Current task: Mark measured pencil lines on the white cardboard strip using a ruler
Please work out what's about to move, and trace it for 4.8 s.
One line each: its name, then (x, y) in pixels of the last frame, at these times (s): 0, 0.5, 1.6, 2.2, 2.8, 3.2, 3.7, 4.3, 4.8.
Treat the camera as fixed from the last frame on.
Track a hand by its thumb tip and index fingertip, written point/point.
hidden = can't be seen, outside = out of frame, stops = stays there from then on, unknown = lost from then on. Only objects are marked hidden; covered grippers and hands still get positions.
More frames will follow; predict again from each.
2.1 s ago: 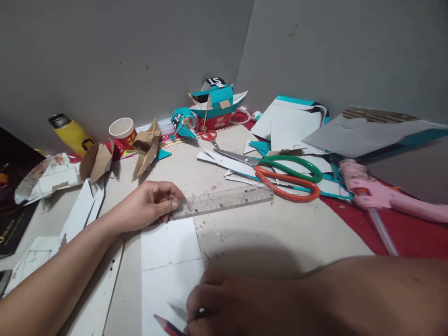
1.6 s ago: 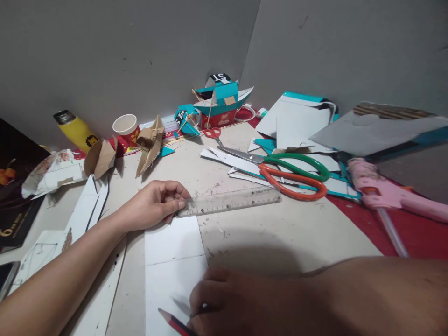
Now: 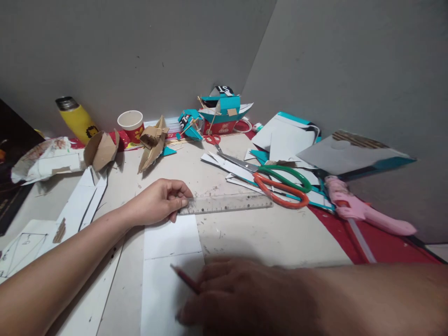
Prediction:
red and black pencil: (189, 282) (283, 212) (252, 226) (239, 231) (235, 234) (235, 238) (236, 236) (238, 233) (236, 232)
right hand: outside/(184, 334) (245, 184)/(210, 194) (203, 216)/(192, 222) (196, 226)/(187, 227) (194, 224)/(186, 227) (194, 224)/(186, 228) (195, 224)/(186, 229) stops

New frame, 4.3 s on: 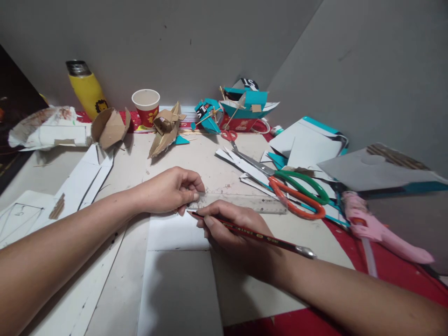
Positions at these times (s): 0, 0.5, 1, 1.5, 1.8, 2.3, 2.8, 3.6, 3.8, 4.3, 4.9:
clear plastic ruler: (237, 201) (237, 201) (237, 201) (242, 195) (243, 170) (209, 189) (207, 192) (205, 197) (205, 196) (204, 197) (201, 198)
red and black pencil: (253, 234) (252, 234) (253, 235) (261, 278) (251, 301) (234, 290) (214, 273) (189, 251) (189, 252) (188, 252) (241, 214)
left hand: (199, 198)/(203, 201) (200, 198)/(203, 201) (198, 198)/(203, 200) (199, 192)/(203, 193) (188, 171)/(187, 170) (166, 191)/(161, 189) (167, 193)/(164, 192) (164, 196)/(166, 195) stops
right hand: (205, 218)/(197, 225) (208, 218)/(197, 222) (208, 219)/(196, 223) (209, 256)/(190, 250) (194, 268)/(204, 287) (196, 268)/(201, 284) unknown

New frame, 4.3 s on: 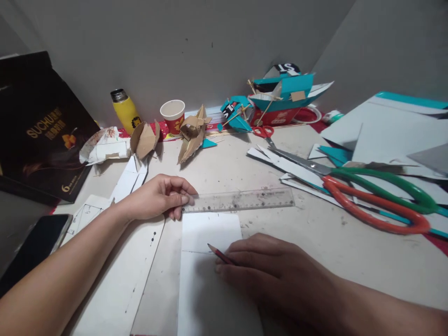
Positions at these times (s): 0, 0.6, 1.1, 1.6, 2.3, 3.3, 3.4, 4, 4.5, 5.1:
clear plastic ruler: (237, 201) (233, 201) (226, 201) (231, 204) (229, 205) (229, 202) (229, 201) (226, 198) (227, 187) (236, 160)
red and black pencil: (223, 256) (282, 221) (270, 213) (275, 241) (267, 277) (261, 284) (260, 284) (262, 277) (298, 258) (317, 258)
left hand: (194, 200)/(197, 199) (192, 200)/(197, 201) (192, 200)/(197, 203) (191, 201)/(197, 203) (192, 202)/(197, 204) (191, 199)/(196, 202) (191, 199)/(196, 201) (192, 199)/(195, 199) (189, 191)/(191, 191) (188, 188)/(190, 179)
right hand: (236, 283)/(213, 273) (228, 214)/(212, 216) (219, 207)/(215, 213) (213, 229)/(206, 228) (215, 250)/(197, 243) (215, 255)/(192, 247) (215, 256)/(193, 249) (225, 256)/(202, 241) (249, 218)/(234, 233) (255, 209)/(243, 221)

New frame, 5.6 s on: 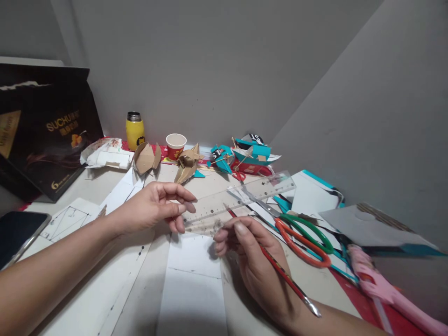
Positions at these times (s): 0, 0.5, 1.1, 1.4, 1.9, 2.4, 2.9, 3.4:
clear plastic ruler: (237, 199) (239, 207) (235, 211) (230, 214) (218, 194) (209, 189) (208, 187) (221, 178)
red and black pencil: (270, 259) (271, 254) (273, 248) (273, 244) (270, 247) (262, 254) (258, 255) (272, 250)
left hand: (191, 210)/(195, 202) (192, 213)/(198, 208) (197, 217)/(200, 211) (203, 239)/(208, 222) (213, 234)/(203, 225) (212, 228)/(199, 222) (215, 231)/(199, 224) (206, 215)/(199, 210)
right hand: (236, 223)/(225, 230) (236, 219)/(222, 221) (237, 214)/(228, 226) (237, 210)/(227, 227) (234, 213)/(218, 221) (222, 222)/(211, 230) (219, 225)/(208, 232) (235, 216)/(220, 220)

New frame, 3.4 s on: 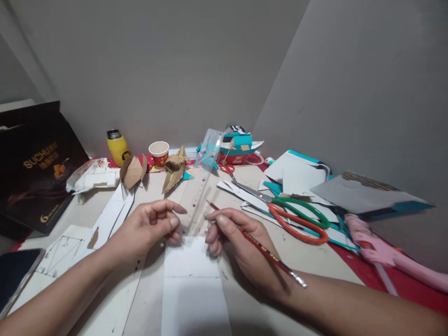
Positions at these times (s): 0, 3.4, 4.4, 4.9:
clear plastic ruler: (198, 181) (244, 227) (246, 230) (248, 231)
red and black pencil: (255, 243) hidden (178, 292) (178, 292)
left hand: (187, 220)/(184, 216) (204, 222)/(210, 222) (206, 223)/(212, 223) (206, 223)/(214, 223)

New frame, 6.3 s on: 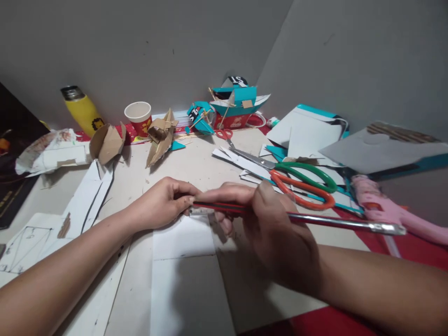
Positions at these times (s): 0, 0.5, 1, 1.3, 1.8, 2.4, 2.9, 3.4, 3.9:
clear plastic ruler: (210, 212) (205, 203) (232, 191) (220, 178) (209, 195) (208, 200) (207, 201) (204, 201) (201, 202)
red and black pencil: (297, 217) (259, 221) (266, 263) (249, 306) (236, 308) (236, 307) (234, 308) (245, 224) (232, 230)
left hand: (200, 204)/(208, 211) (197, 202)/(208, 203) (191, 192)/(201, 191) (161, 187)/(171, 184) (162, 202)/(169, 200) (160, 203)/(168, 202) stops
right hand: (250, 184)/(200, 202) (198, 214)/(207, 224) (202, 245)/(188, 253) (193, 309)/(179, 306) (191, 310)/(189, 317) (191, 306)/(185, 312) (194, 306)/(188, 313) (192, 222)/(187, 226) (186, 224)/(183, 231)

